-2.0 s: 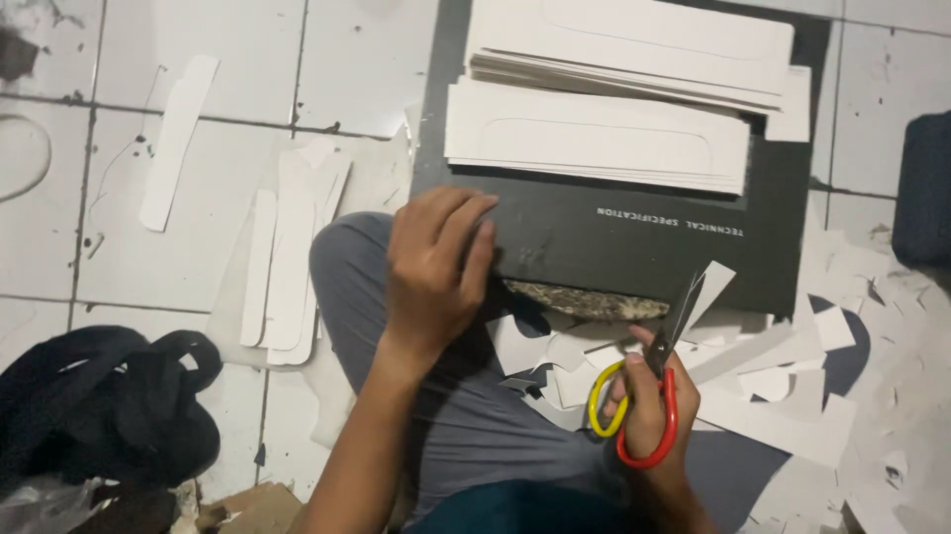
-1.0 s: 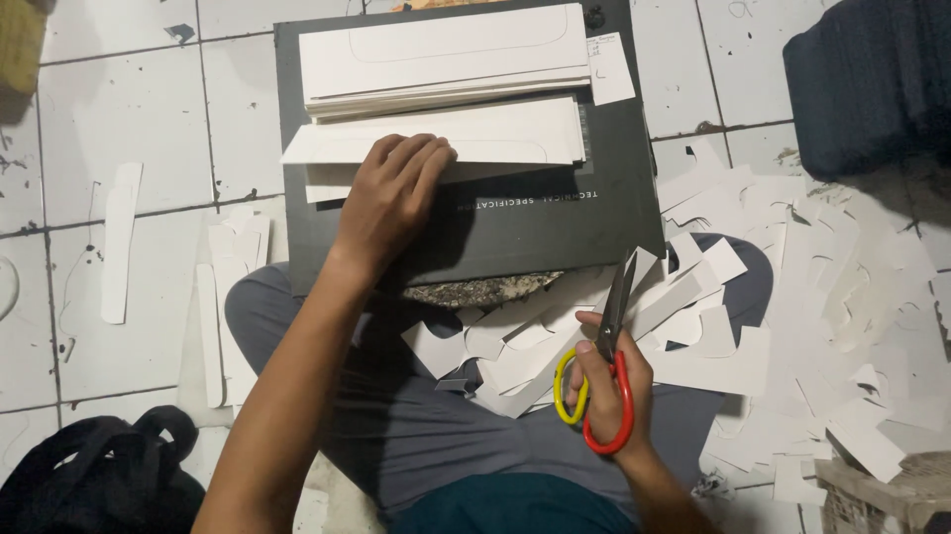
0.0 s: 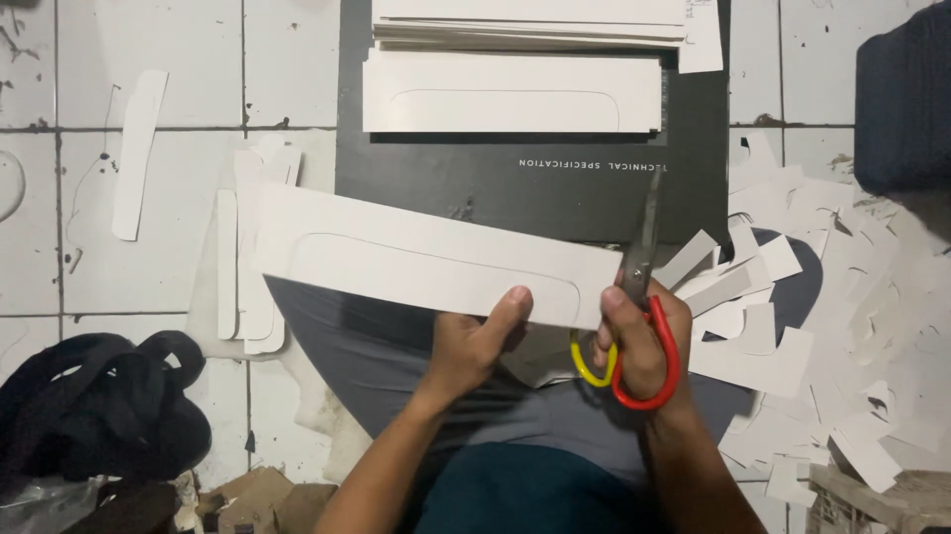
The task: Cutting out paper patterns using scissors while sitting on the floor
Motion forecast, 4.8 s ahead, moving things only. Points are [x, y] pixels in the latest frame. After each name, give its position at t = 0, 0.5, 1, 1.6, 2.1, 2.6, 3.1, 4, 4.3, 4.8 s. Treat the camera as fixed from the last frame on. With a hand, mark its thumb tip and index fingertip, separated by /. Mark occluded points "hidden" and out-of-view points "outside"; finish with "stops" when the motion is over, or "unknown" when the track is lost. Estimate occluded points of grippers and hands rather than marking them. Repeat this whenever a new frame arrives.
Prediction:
scissors with red and yellow handles: [636, 300] [586, 331] [590, 327] [587, 331] [585, 330] [574, 337] [569, 341] [569, 361] stops
white pattern sheet with curved outline: [438, 264] [424, 275] [427, 282] [420, 288] [403, 286] [371, 272] [352, 232] [352, 186] [356, 182] [396, 164]
left hand: [526, 299]/[525, 321] [530, 268]/[546, 310] [532, 270]/[554, 305] [532, 273]/[550, 313] [527, 268]/[542, 312] [514, 274]/[518, 320] [497, 264]/[490, 332] [485, 283]/[462, 328] [481, 289]/[461, 321] [483, 281]/[484, 260]
right hand: [612, 290]/[602, 315] [562, 327]/[532, 309] [578, 328]/[541, 311] [581, 327]/[546, 322] [578, 328]/[551, 329] [566, 333]/[544, 344] [559, 341]/[540, 350] [561, 369]/[546, 380] [559, 372]/[551, 387] [551, 370]/[548, 381]

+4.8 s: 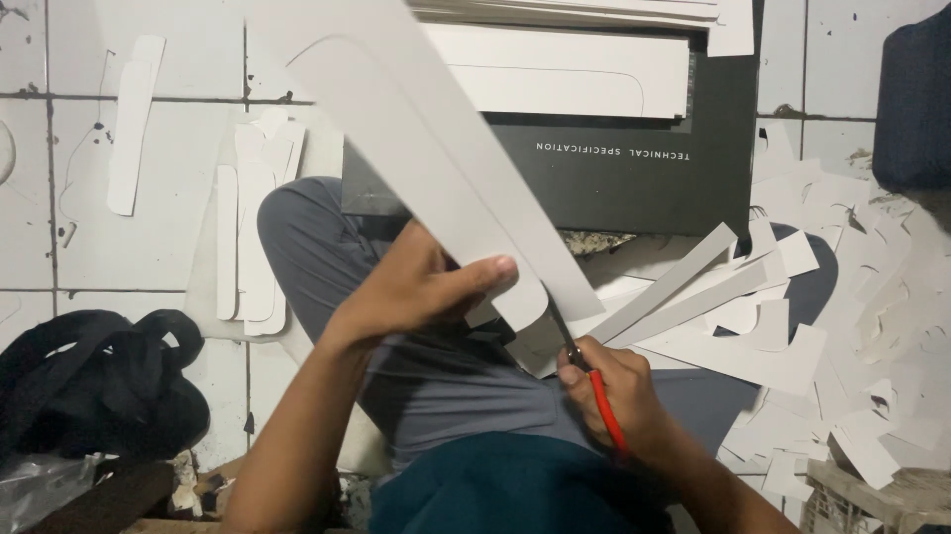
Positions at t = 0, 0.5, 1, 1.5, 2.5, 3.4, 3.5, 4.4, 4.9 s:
scissors with red and yellow handles: [580, 360] [532, 367] [547, 352] [550, 345] [556, 369] [568, 362] [567, 362] [555, 369] [560, 354]
white pattern sheet with curved outline: [416, 148] [492, 131] [512, 155] [515, 161] [485, 200] [520, 231] [521, 234] [505, 294] [518, 300]
left hand: [501, 275]/[499, 252] [481, 222]/[480, 243] [504, 245]/[505, 263] [508, 245]/[509, 261] [466, 202]/[473, 231] [501, 239]/[497, 262] [504, 239]/[503, 258] [479, 240]/[483, 267] [495, 240]/[500, 261]
right hand: [564, 366]/[558, 377] [516, 361]/[495, 359] [527, 344]/[523, 365] [538, 342]/[529, 362] [536, 376]/[530, 384] [547, 366]/[538, 367] [546, 367]/[533, 355] [522, 368]/[522, 371] [525, 356]/[523, 353]

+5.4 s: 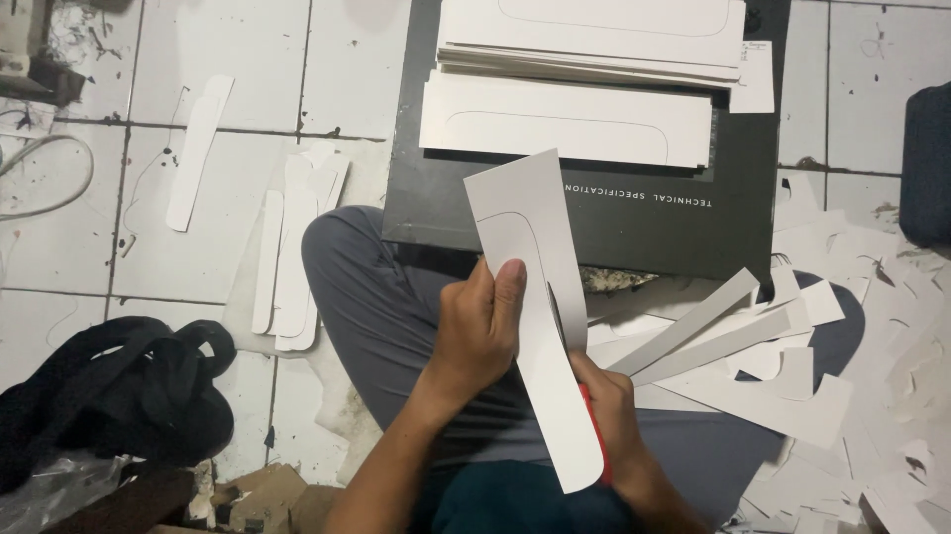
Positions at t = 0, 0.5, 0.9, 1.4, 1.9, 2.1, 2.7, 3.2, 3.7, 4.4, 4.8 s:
scissors with red and yellow handles: [581, 386] [581, 386] [577, 389] [576, 393] [565, 390] [579, 385] [577, 388] [578, 383] [589, 383] [619, 371] [632, 363]
white pattern sheet with curved outline: [539, 323] [537, 321] [532, 322] [532, 328] [527, 354] [546, 379] [544, 381] [547, 387] [558, 392] [591, 396] [597, 392]
left hand: [521, 270]/[519, 301] [517, 269]/[519, 293] [515, 271]/[520, 289] [514, 275]/[515, 306] [495, 264]/[496, 289] [519, 286]/[510, 319] [518, 287]/[509, 319] [524, 290]/[518, 321] [540, 301]/[527, 332] [590, 295]/[583, 314] [607, 292]/[585, 321]
right hand: [541, 387]/[543, 375] [544, 385]/[545, 381] [540, 389]/[541, 382] [540, 395]/[547, 392] [538, 396]/[533, 377] [552, 385]/[546, 363] [542, 392]/[546, 392] [541, 385]/[544, 380] [559, 376]/[556, 371] [597, 367]/[580, 353] [614, 358]/[592, 353]

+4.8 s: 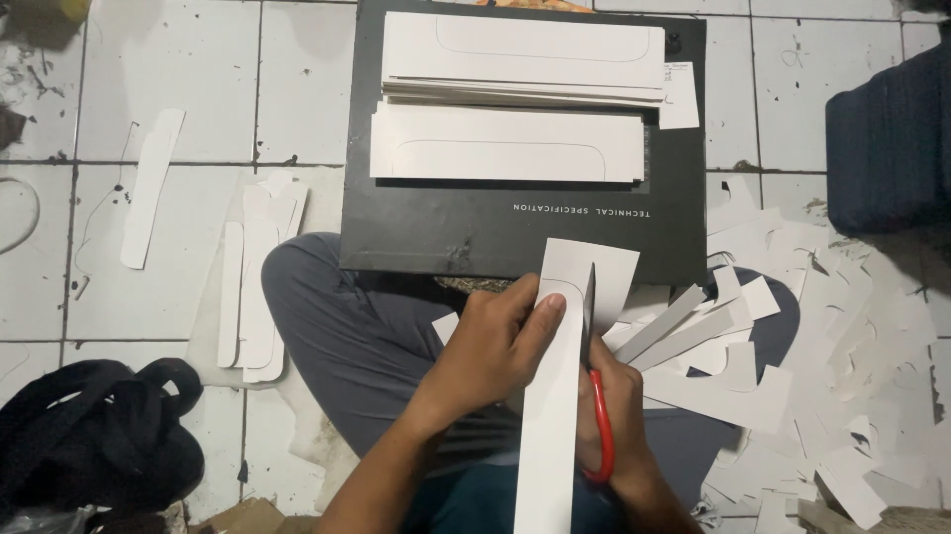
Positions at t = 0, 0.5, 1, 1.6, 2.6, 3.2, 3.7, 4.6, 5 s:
scissors with red and yellow handles: [591, 368] [598, 371] [619, 387] [665, 425] [716, 454] [715, 459] [710, 449] [707, 445] [715, 448]
white pattern sheet with curved outline: [553, 400] [543, 400] [537, 408] [562, 425] [609, 395] [617, 406] [594, 385] [603, 396] [603, 392]
left hand: [556, 303]/[538, 332] [569, 300]/[546, 330] [599, 310]/[568, 336] [666, 342]/[622, 358] [674, 404]/[695, 368] [743, 398]/[733, 398] [717, 380]/[705, 403] [728, 389]/[706, 415] [726, 390]/[703, 411]
right hand: [573, 364]/[554, 361] [584, 362]/[561, 366] [607, 374]/[583, 387] [656, 413]/[624, 423] [715, 449]/[676, 447] [707, 443]/[679, 442] [704, 443]/[671, 425] [703, 434]/[672, 432] [712, 437]/[680, 431]

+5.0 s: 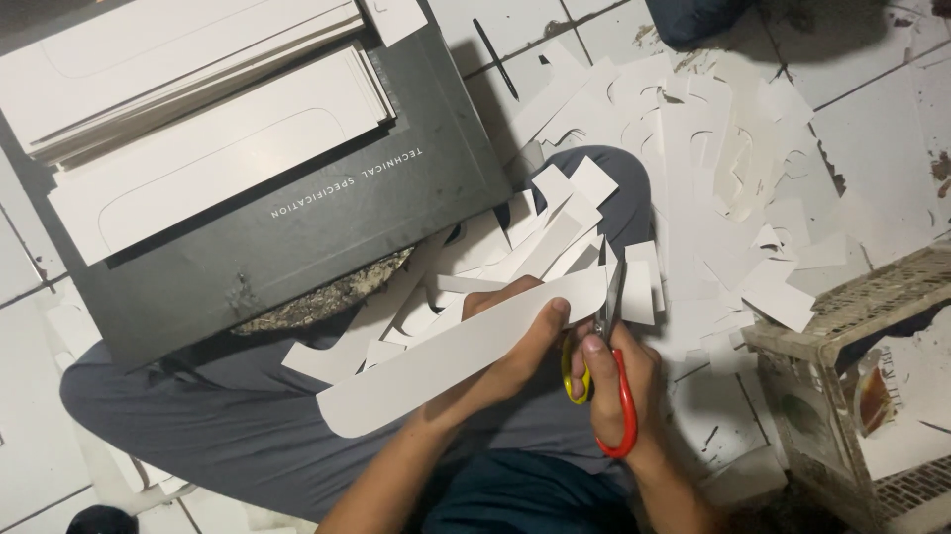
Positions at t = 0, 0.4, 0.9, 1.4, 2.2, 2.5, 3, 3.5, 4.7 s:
scissors with red and yellow handles: [603, 347] [611, 355] [614, 356] [619, 354] [389, 403] [401, 391] [437, 357] [462, 363] [514, 280]
white pattern sheet with curved outline: [462, 352] [470, 344] [471, 336] [453, 320] [75, 438] [100, 443] [54, 425] stops
white pattern sheet with curved outline: [215, 157] [215, 157] [215, 157] [215, 157] [215, 157] [215, 157] [215, 157] [237, 172] [349, 327]
left hand: [556, 304]/[552, 331] [565, 310]/[554, 331] [566, 308]/[552, 332] [551, 309]/[545, 334] [149, 461]/[161, 433] [100, 477]/[73, 481] [192, 364]/[147, 342] [284, 210]/[252, 163] [332, 362]/[364, 366]
right hand: [594, 340]/[571, 343] [597, 347]/[578, 353] [604, 347]/[582, 362] [612, 345]/[585, 348] [370, 414]/[367, 416] [382, 400]/[381, 398] [414, 360]/[407, 346] [436, 368]/[430, 357] [498, 287]/[487, 286]

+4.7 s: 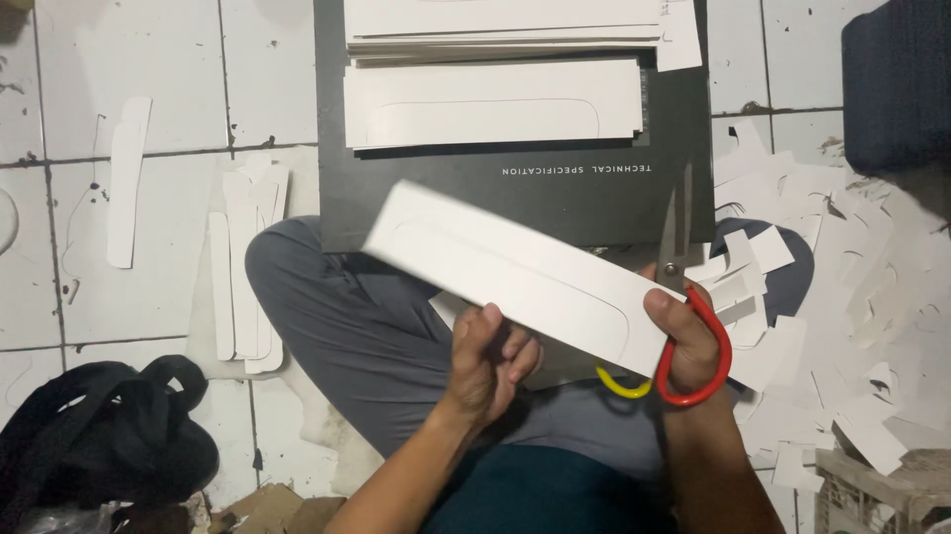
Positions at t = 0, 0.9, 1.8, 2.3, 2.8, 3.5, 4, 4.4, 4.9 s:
scissors with red and yellow handles: [670, 297] [574, 343] [575, 341] [584, 341] [585, 344] [582, 350] [577, 355] [571, 360] [564, 370]
white pattern sheet with curved outline: [517, 279] [411, 302] [426, 312] [432, 314] [424, 315] [413, 308] [394, 299] [371, 280] [352, 249]
left hand: [488, 303]/[504, 320] [511, 296]/[520, 296] [519, 296]/[533, 326] [531, 319]/[528, 286] [527, 323]/[534, 290] [521, 336]/[531, 295] [504, 300]/[522, 309] [493, 301]/[505, 319] [482, 298]/[477, 339]
right hand: [655, 297]/[636, 294] [559, 340]/[536, 333] [556, 335]/[536, 332] [572, 330]/[548, 336] [574, 340]/[551, 340] [570, 347]/[549, 354] [568, 353]/[547, 363] [562, 358]/[542, 373] [553, 375]/[542, 384]

